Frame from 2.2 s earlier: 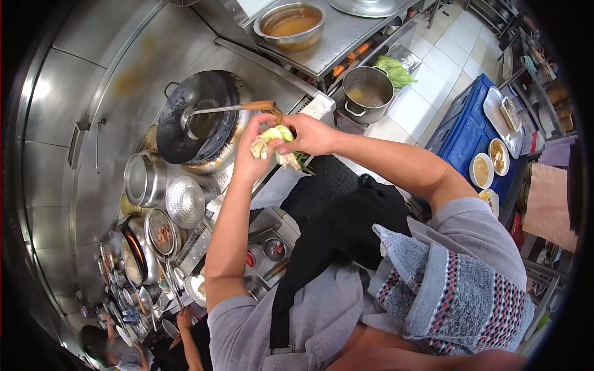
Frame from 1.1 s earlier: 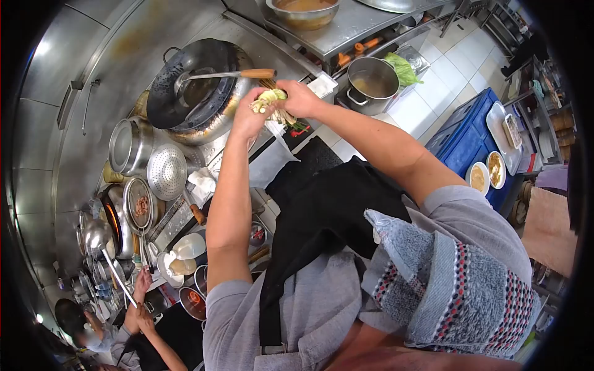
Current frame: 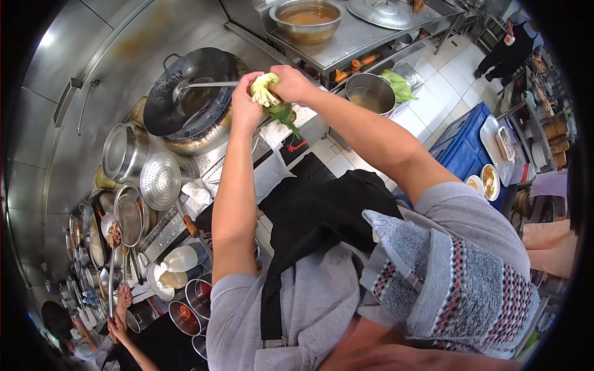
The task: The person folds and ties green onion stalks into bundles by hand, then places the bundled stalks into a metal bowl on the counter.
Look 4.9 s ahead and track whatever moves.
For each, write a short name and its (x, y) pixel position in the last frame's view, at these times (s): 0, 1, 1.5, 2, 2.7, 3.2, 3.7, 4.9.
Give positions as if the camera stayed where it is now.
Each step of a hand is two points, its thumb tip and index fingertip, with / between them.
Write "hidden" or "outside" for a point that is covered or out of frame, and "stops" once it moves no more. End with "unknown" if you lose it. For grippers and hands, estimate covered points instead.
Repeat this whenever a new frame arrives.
knotted bundle of green stalks: (272, 98) (269, 96) (269, 92) (243, 98) (242, 89) (206, 71) (210, 44) (268, 38)
left hand: (265, 92)/(264, 74) (269, 91)/(255, 72) (274, 89)/(261, 67) (235, 91)/(224, 81) (234, 92)/(220, 80) (216, 80)/(203, 83) (182, 68)/(163, 89) (248, 39)/(266, 40)
right hand: (269, 84)/(272, 79) (264, 87)/(271, 80) (262, 81)/(264, 77) (254, 70)/(251, 65) (245, 90)/(245, 82) (219, 69)/(216, 59) (232, 26)/(237, 15) (286, 32)/(284, 45)

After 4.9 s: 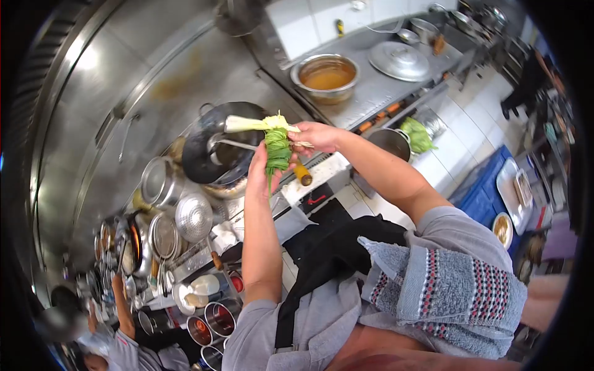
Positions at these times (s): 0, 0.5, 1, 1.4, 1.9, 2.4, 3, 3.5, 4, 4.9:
knotted bundle of green stalks: (276, 137) (343, 138) (386, 211) (387, 222) (438, 271) (457, 278) (469, 253) (474, 278) (476, 268) (469, 306)
plain steel bowl: hidden hidden outside outside outside outside outside outside outside (473, 300)
left hand: (257, 145)/(276, 136) (336, 137)/(343, 139) (373, 205)/(387, 208) (372, 222)/(388, 218) (431, 272)/(438, 265) (456, 279)/(457, 276) (470, 253)/(468, 253) (467, 271)/(480, 272) (468, 262)/(482, 265) (458, 303)/(471, 297)
right hand: (290, 131)/(291, 140) (428, 193)/(426, 196) (403, 235)/(413, 226) outside (384, 315)/(385, 314) (378, 339)/(375, 338) outside outside outside (450, 311)/(455, 313)

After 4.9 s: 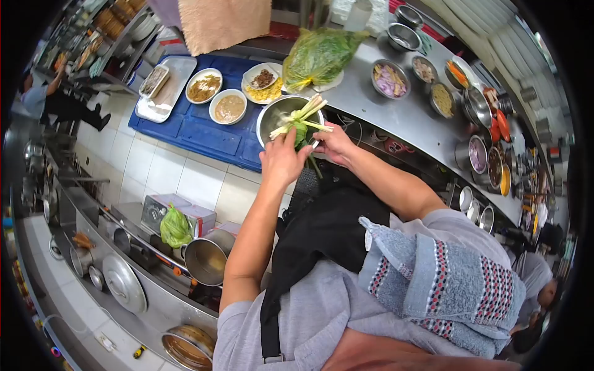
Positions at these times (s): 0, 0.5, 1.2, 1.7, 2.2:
knotted bundle of green stalks: (299, 125) (392, 121) (411, 123) (309, 131) (271, 123)
plain steel bowl: (290, 124) (397, 114) (415, 113) (302, 123) (263, 119)
steel bowl of shallots and ginger: (390, 80) (390, 80) (363, 97) (247, 173) (236, 152)
left hand: (304, 147)/(287, 128) (328, 104)/(324, 97) (348, 106)/(348, 104) (244, 190)/(242, 188) (237, 166)/(235, 167)
right hand: (314, 136)/(312, 127) (404, 132)/(403, 125) (423, 130)/(422, 126) (325, 130)/(320, 123) (281, 124)/(284, 120)

